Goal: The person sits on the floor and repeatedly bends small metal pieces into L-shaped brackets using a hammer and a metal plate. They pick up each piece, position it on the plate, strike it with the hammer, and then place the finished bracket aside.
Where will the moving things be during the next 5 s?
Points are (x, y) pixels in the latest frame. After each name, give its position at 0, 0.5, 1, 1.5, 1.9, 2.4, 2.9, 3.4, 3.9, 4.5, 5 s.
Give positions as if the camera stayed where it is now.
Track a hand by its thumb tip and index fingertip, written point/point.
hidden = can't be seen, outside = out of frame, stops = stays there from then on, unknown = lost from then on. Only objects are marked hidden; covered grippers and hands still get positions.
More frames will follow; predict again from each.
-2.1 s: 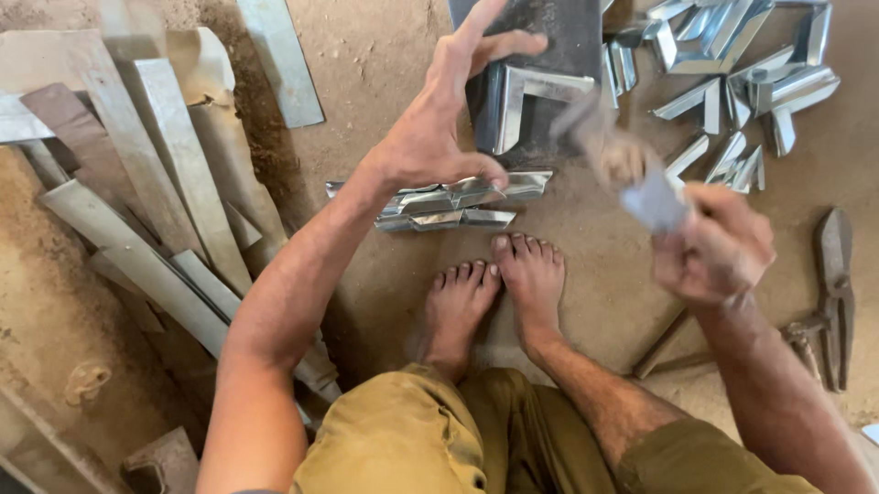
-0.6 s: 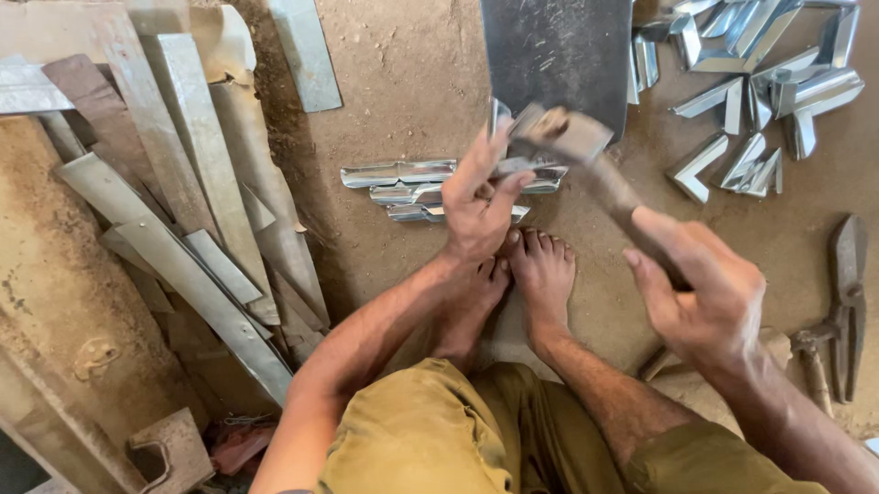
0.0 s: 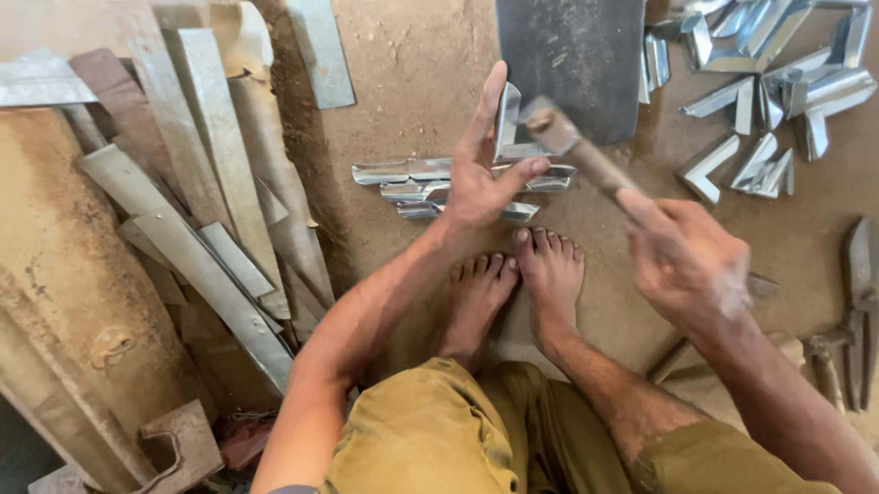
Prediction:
wooden-handled hammer: (593, 165) (597, 216) (665, 237) (672, 263) (686, 242) (686, 242) (686, 242) (686, 242) (663, 250) (576, 205) (658, 184)
shiny metal bracket piece: (511, 134) (502, 142) (457, 141) (659, 146) (725, 136) (827, 120) stops
shiny metal bracket piece: (405, 170) (405, 170) (405, 170) (405, 170) (405, 170) (537, 207) (572, 208) (574, 242) (529, 138) (519, 135) (515, 154)
left hand: (551, 144)/(507, 45) (561, 158)/(528, 63) (438, 101)/(449, 61) (595, 114)/(616, 39) (381, 194)/(404, 116) (493, 217)/(498, 150) (577, 201)/(574, 178) (546, 280)/(568, 200) (550, 157)/(516, 44) (546, 148)/(528, 39) (551, 156)/(526, 44)
right hand: (633, 232)/(633, 196) (637, 267)/(639, 240) (672, 269)/(704, 252) (640, 267)/(657, 222) (637, 254)/(676, 209) (540, 248)/(559, 188) (551, 240)/(565, 227) (566, 271)/(560, 281) (663, 290)/(685, 276) (602, 245)/(615, 210) (657, 237)/(693, 198)

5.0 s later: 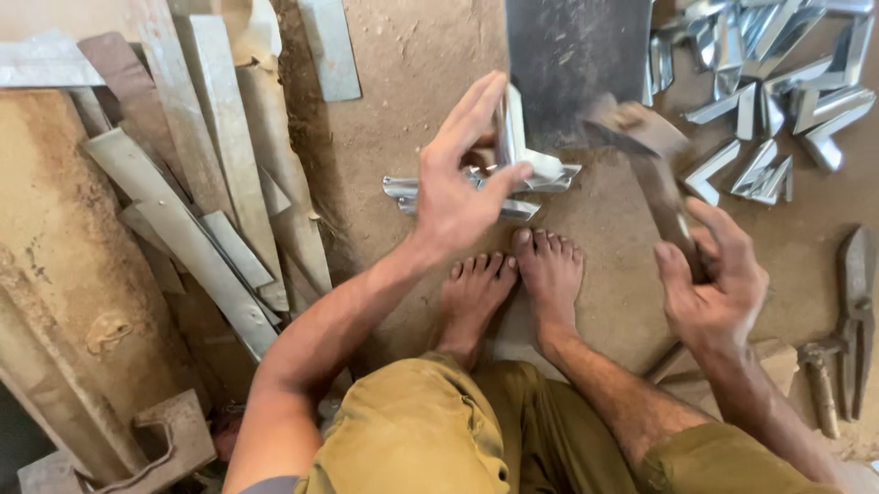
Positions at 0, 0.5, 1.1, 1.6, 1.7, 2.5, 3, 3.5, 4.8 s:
wooden-handled hammer: (659, 185) (697, 179) (723, 165) (667, 120) (649, 94) (632, 174) (672, 166) (673, 161) (675, 91)
shiny metal bracket piece: (519, 148) (553, 63) (540, 106) (555, 90) (559, 85) (561, 83) (559, 82) (567, 80) (552, 93)
left hand: (554, 154)/(533, 41) (611, 140)/outside (560, 191)/(551, 58) (573, 176)/outside (575, 177)/outside (566, 193)/outside (561, 154)/outside (581, 164)/outside (557, 180)/(567, 7)
right hand: (657, 240)/(694, 202) (699, 255)/(739, 209) (742, 249)/(782, 193) (687, 194)/(721, 149) (672, 178)/(698, 129) (646, 220)/(669, 193) (692, 204)/(713, 187) (694, 195)/(716, 184) (686, 197)/(709, 147)

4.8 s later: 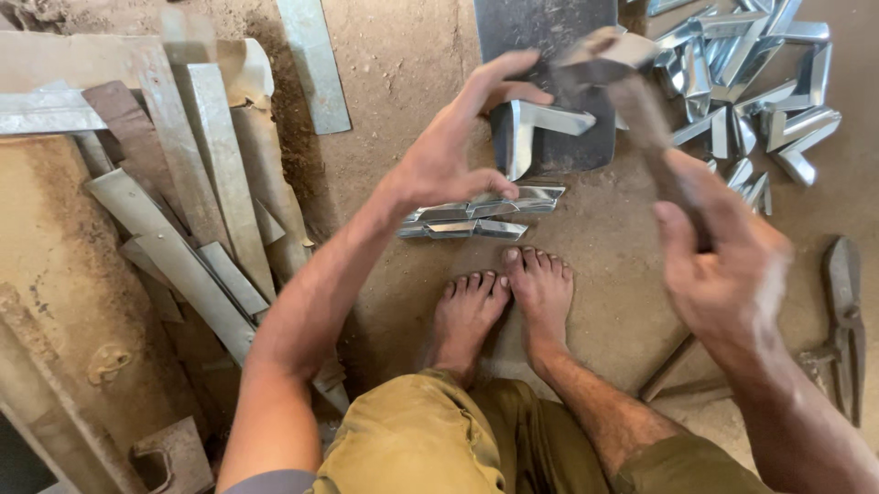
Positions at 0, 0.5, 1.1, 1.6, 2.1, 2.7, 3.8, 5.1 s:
wooden-handled hammer: (643, 121) (601, 223) (564, 202) (643, 207) (564, 209) (655, 258) stops
shiny metal bracket piece: (530, 123) (502, 155) (497, 155) (491, 192) (490, 158) (627, 145) (739, 170) (739, 170)
shiny metal bracket piece: (463, 229) (463, 229) (463, 229) (463, 229) (463, 229) hidden (491, 253) (542, 268)
left hand: (536, 207)/(535, 50) (517, 185)/(507, 132) (536, 178)/(515, 79) (511, 220)/(495, 163) (549, 174)/(520, 81) (532, 156)/(533, 100) (469, 253)/(456, 216) (533, 295)/(532, 218)
right hand: (661, 219)/(678, 172) (630, 282)/(643, 246) (609, 259)/(597, 229) (658, 265)/(678, 233) (604, 260)/(595, 231) (664, 297)/(682, 276) (518, 298)/(531, 224) (577, 289)/(574, 258)

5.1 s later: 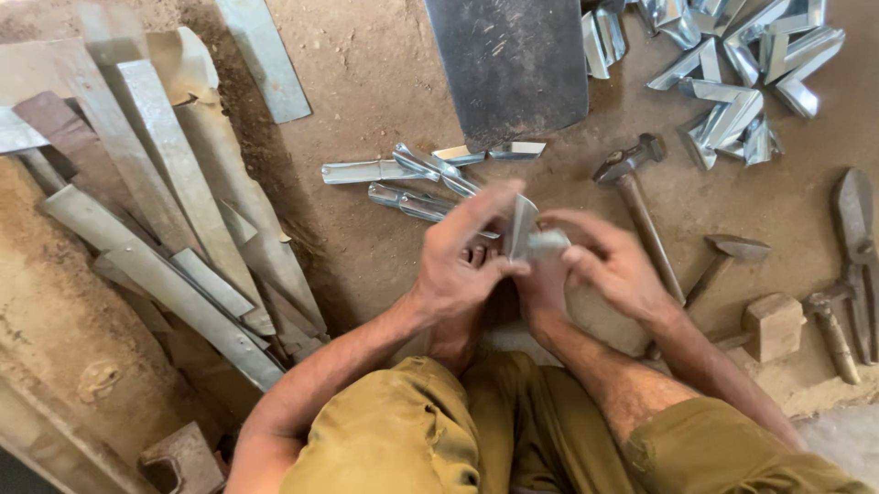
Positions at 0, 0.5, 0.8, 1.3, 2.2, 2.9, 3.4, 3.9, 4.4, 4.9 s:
wooden-handled hammer: (643, 217) (653, 235) (549, 199) (529, 203) (537, 173) (661, 159) (644, 163) (672, 142) (564, 70) (592, 151)
shiny metal bracket piece: (527, 236) (476, 138) (469, 123) (468, 115) (466, 111) (493, 46) (506, 156) (501, 59) (487, 72) (493, 68)
left hand: (519, 265)/(507, 185) (501, 145)/(453, 24) (501, 149)/(458, 38) (485, 142)/(457, 46) (481, 147)/(451, 48) (567, 102)/outside (523, 207)/(507, 109) (528, 162)/outside (522, 173)/outside (515, 173)/outside
right hand: (568, 253)/(563, 221) (647, 273)/(663, 251) (580, 245)/(596, 208) (567, 230)/(576, 192) (587, 220)/(590, 188) (676, 234)/(711, 180) (687, 239)/(706, 181) (690, 220)/(725, 177) (616, 145)/(630, 99) (613, 190)/(629, 158)

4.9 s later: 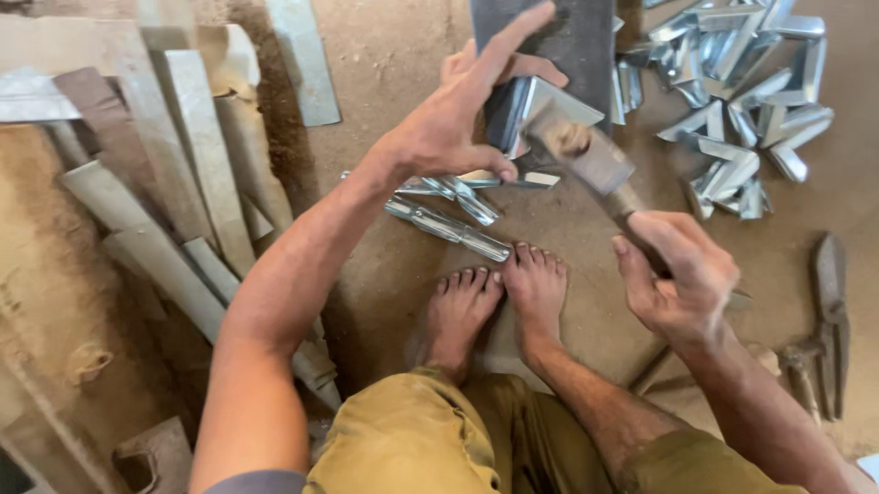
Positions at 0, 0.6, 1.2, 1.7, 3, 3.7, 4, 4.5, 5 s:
wooden-handled hammer: (615, 192) (676, 214) (642, 156) (638, 174) (561, 233) (565, 195) (560, 193) (577, 188) (566, 251)
shiny metal bracket piece: (532, 106) (527, 89) (528, 102) (519, 105) (490, 145) (493, 158) stops
left hand: (537, 204)/outside (570, 92)/(517, 12) (543, 187)/outside (537, 184)/(545, 3) (519, 183)/(495, 104) (548, 180)/(508, 63) (551, 181)/(504, 54) (521, 171)/(474, 79) (530, 180)/(501, 92)
right hand: (623, 230)/(643, 202) (664, 253)/(696, 238) (657, 202)/(672, 195) (624, 218)/(650, 185) (608, 275)/(603, 244) (596, 236)/(597, 203) (591, 229)/(594, 194) (604, 241)/(606, 209) (610, 289)/(609, 265)

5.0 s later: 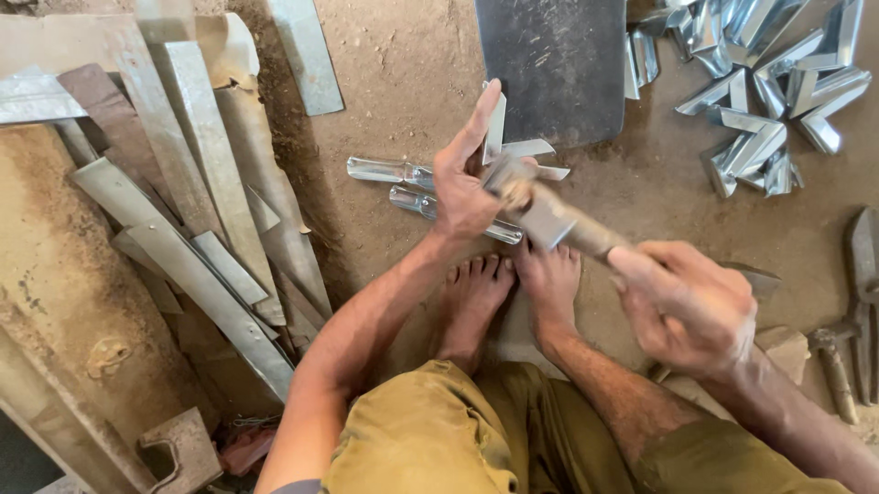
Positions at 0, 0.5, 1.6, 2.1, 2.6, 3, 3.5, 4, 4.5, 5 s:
wooden-handled hammer: (577, 231) (559, 180) (701, 246) (701, 246) (701, 246) (701, 246) (701, 246) (701, 246) (664, 272) (555, 212)
shiny metal bracket piece: (500, 140) (492, 134) (691, 135) stops
shiny metal bracket piece: (547, 172) hidden (586, 199) (520, 213) (524, 204) (530, 222) (564, 230) (536, 221) (514, 143) (501, 127)
left hand: (540, 160)/(506, 68) (528, 151)/(498, 54) (517, 231)/(507, 205) (503, 190)/(505, 171) (495, 160)/(516, 168) (530, 185)/(532, 197) (539, 297)/(562, 197) (534, 252)/(499, 170) (536, 157)/(493, 25) (519, 155)/(500, 43)
right hand: (627, 271)/(624, 246) (616, 239)/(608, 206) (604, 216)/(596, 197) (531, 249)/(547, 218) (531, 244)/(550, 216) (532, 259)/(547, 248) (555, 265)/(546, 260) (611, 257)/(612, 232) (652, 304)/(676, 282) (591, 250)/(608, 209)

